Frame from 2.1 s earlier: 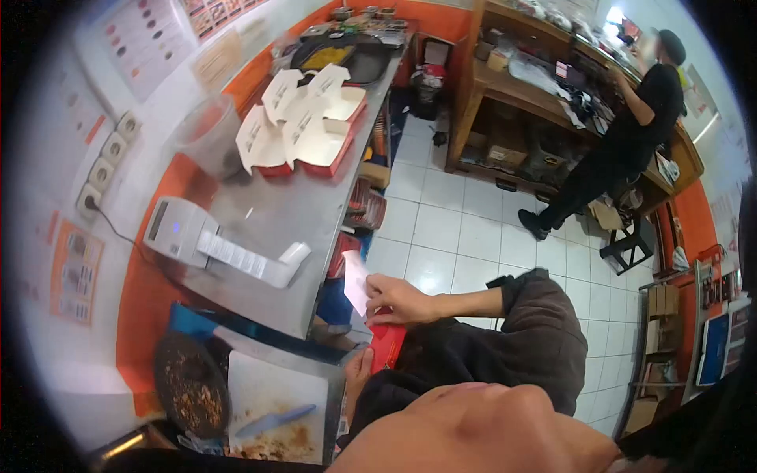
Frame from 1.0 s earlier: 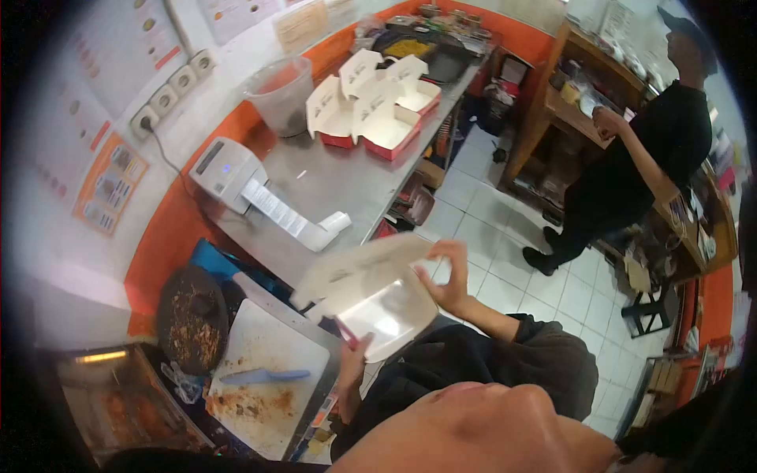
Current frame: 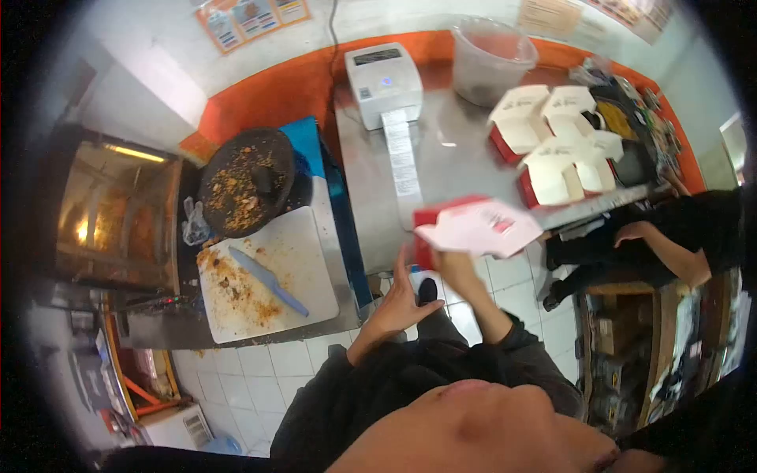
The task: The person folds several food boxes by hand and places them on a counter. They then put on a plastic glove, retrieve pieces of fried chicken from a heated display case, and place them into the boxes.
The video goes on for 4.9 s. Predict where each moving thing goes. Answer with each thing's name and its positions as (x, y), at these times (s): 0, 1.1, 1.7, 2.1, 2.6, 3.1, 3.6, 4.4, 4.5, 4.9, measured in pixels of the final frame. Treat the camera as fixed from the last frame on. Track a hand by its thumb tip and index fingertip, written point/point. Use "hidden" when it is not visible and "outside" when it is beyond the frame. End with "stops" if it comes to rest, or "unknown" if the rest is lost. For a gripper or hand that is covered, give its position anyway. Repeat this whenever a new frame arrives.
red and white food box: (464, 232) (447, 160) stops
red and white food box: hidden hidden hidden hidden hidden hidden (92, 398) outside outside outside
left hand: (435, 295)/(407, 248) (119, 395)/(123, 393) unknown
right hand: (427, 241)/(420, 228) (103, 289)/(103, 276) unknown

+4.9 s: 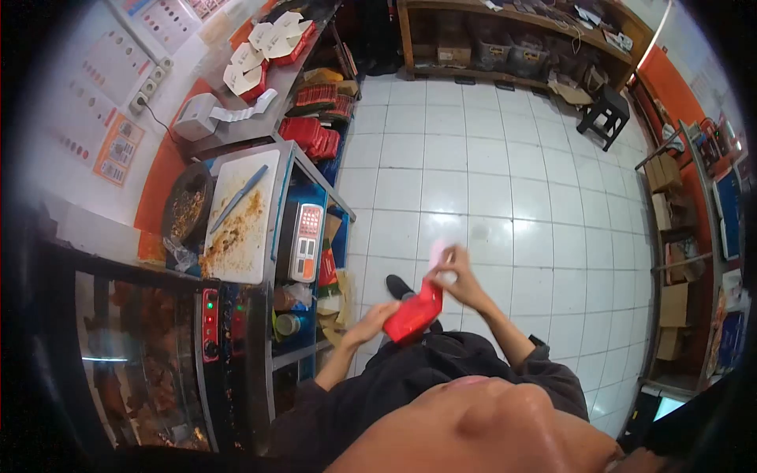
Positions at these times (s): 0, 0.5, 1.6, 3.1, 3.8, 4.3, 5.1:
red and white food box: (416, 305) (377, 233) (387, 101) (263, 78) stops
sliding glass door: (136, 331) (136, 331) (136, 331) (136, 331) (136, 331) (142, 369) (164, 448)
left hand: (400, 304)/(408, 306) (391, 249)/(401, 249) (401, 142)/(383, 151) (297, 169)/(294, 180) (153, 319)/(144, 327) (143, 359)/(133, 370) (195, 337)/(184, 338)
right hand: (431, 281)/(430, 273) (397, 248)/(402, 241) (371, 122)/(360, 117) (240, 108)/(236, 108) (187, 262)/(177, 261) (170, 235)/(166, 243) (209, 331)/(204, 327)

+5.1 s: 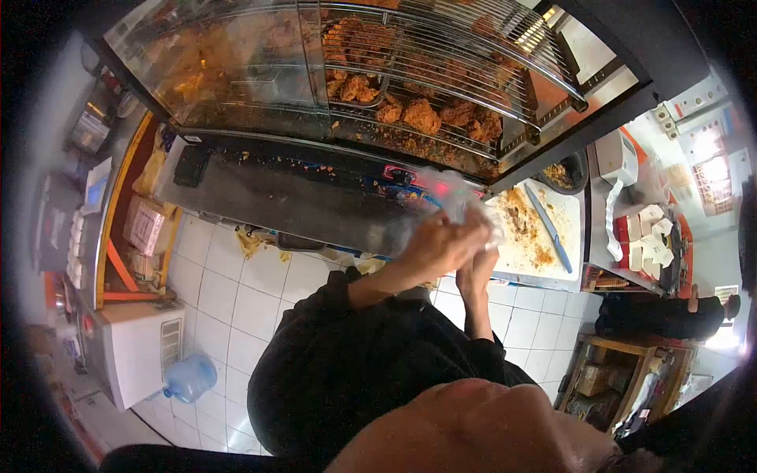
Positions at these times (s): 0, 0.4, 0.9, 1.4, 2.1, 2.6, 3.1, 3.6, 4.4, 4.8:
fried chicken piece: hidden hidden hidden hidden hidden hidden (437, 104) (583, 309) (644, 317) (657, 286)
fried chicken piece: hidden hidden hidden hidden hidden hidden hidden hidden (636, 323) (654, 298)
left hand: (471, 235)/(476, 224) (447, 254)/(455, 250) (434, 270)/(431, 272) (416, 277)/(413, 275) (350, 228)/(343, 229) (363, 231)/(358, 236) (387, 264)/(382, 269) (506, 311)/(502, 315) (618, 259)/(615, 264) (640, 248)/(640, 251)
right hand: (463, 235)/(467, 224) (442, 220)/(463, 190) (400, 208)/(435, 156) unknown

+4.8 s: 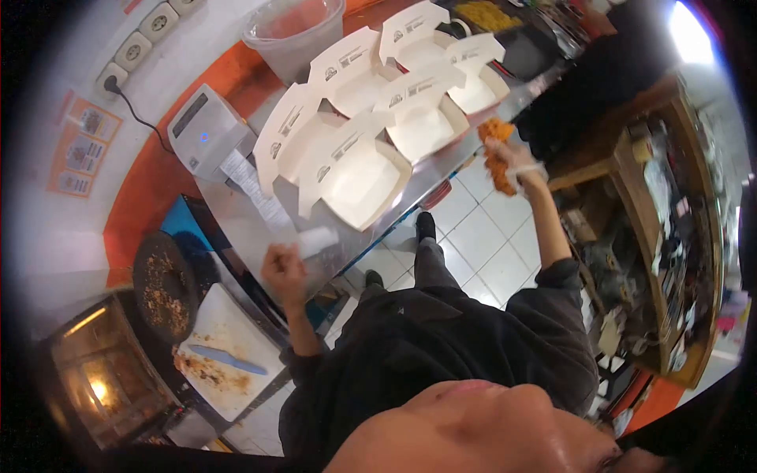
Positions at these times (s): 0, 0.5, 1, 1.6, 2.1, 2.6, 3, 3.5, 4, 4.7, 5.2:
fried chicken piece: (496, 134) (476, 79) (485, 77) stops
fried chicken piece: (502, 175) (469, 83) (444, 32) hidden hidden hidden hidden hidden hidden hidden hidden
fried chicken piece: hidden hidden hidden hidden hidden hidden hidden (140, 379) (135, 392) (179, 451) (201, 404)
left hand: (293, 244)/(288, 260) (318, 231)/(322, 252) (350, 262)/(362, 281) (347, 398)/(357, 407) outside outside outside (201, 472)/outside outside (208, 459)/(212, 464) (212, 420)/(215, 428)
right hand: (490, 135)/(489, 144) (480, 84)/(489, 86) (430, 37)/(426, 37) (200, 321)/(175, 318) (177, 431)/(169, 433) (179, 455)/(176, 456) (149, 398)/(140, 386) (146, 380)/(139, 364) (142, 392)/(133, 377) (183, 444)/(168, 451) (203, 403)/(197, 374)

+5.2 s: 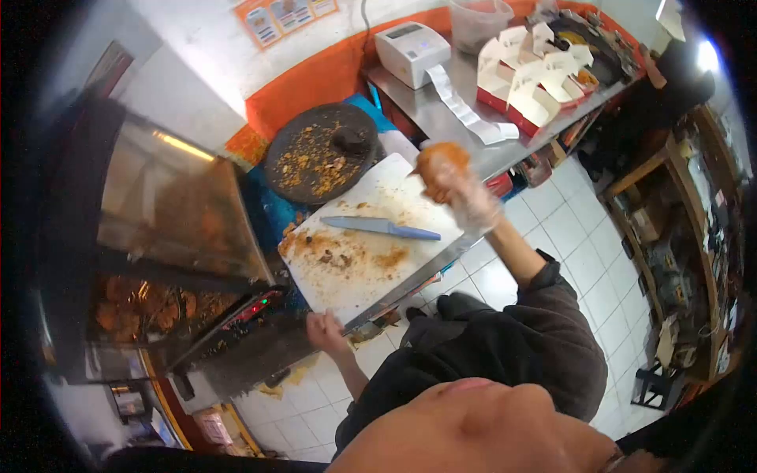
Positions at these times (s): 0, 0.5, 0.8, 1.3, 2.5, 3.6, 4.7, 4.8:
fried chicken piece: (442, 166) (576, 81) (556, 84) (562, 92) stops
left hand: (327, 307)/(324, 322) (410, 188)/(406, 195) (450, 151)/(448, 154) (456, 143)/(457, 149) (387, 454)/(400, 459) (234, 426)/(227, 422) (218, 409)/(219, 404) (214, 403)/(215, 395)
right hand: (439, 172)/(430, 153) (565, 74)/(566, 75) (555, 85)/(561, 82) (534, 41)/(536, 34) (322, 339)/(302, 332) (203, 250)/(199, 231) (179, 298)/(158, 285) (192, 300)/(168, 286)

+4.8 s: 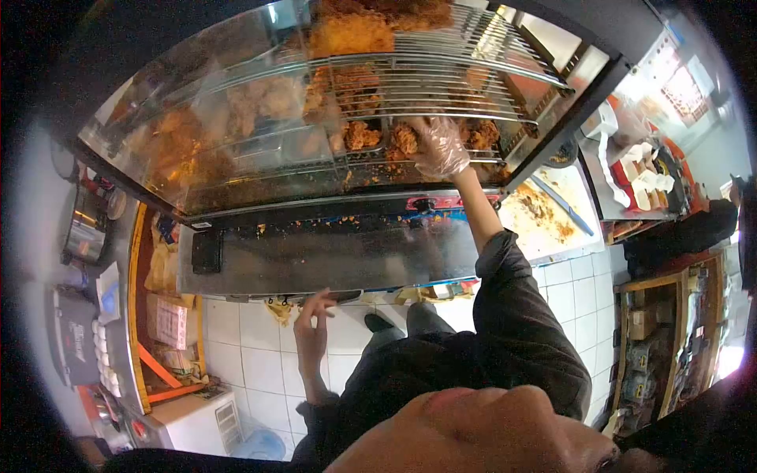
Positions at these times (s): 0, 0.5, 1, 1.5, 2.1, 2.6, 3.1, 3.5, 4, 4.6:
sliding glass door: (260, 118) (260, 118) (245, 114) (284, 95) hidden hidden hidden hidden hidden hidden
fried chicken piece: (407, 138) (524, 224) (554, 188) (548, 192) (560, 269) (621, 247) (649, 198) (634, 204) (656, 196) hidden
left hand: (324, 301)/(326, 289) (356, 208)/(354, 175) (289, 128)/(255, 103) (355, 121)/(309, 96) (581, 215)/(579, 213) (605, 224)/(606, 227) (636, 196)/(639, 194) (631, 199)/(631, 196) (640, 206)/(640, 202) (598, 307)/(596, 302)
right hand: (414, 150)/(409, 111) (509, 229)/(525, 204) (557, 188)/(552, 161) (555, 194)/(551, 170) (574, 268)/(563, 262) (635, 240)/(621, 236) (651, 202)/(652, 197) (639, 193)/(639, 191) (656, 170)/(650, 168) (567, 144)/(562, 140)

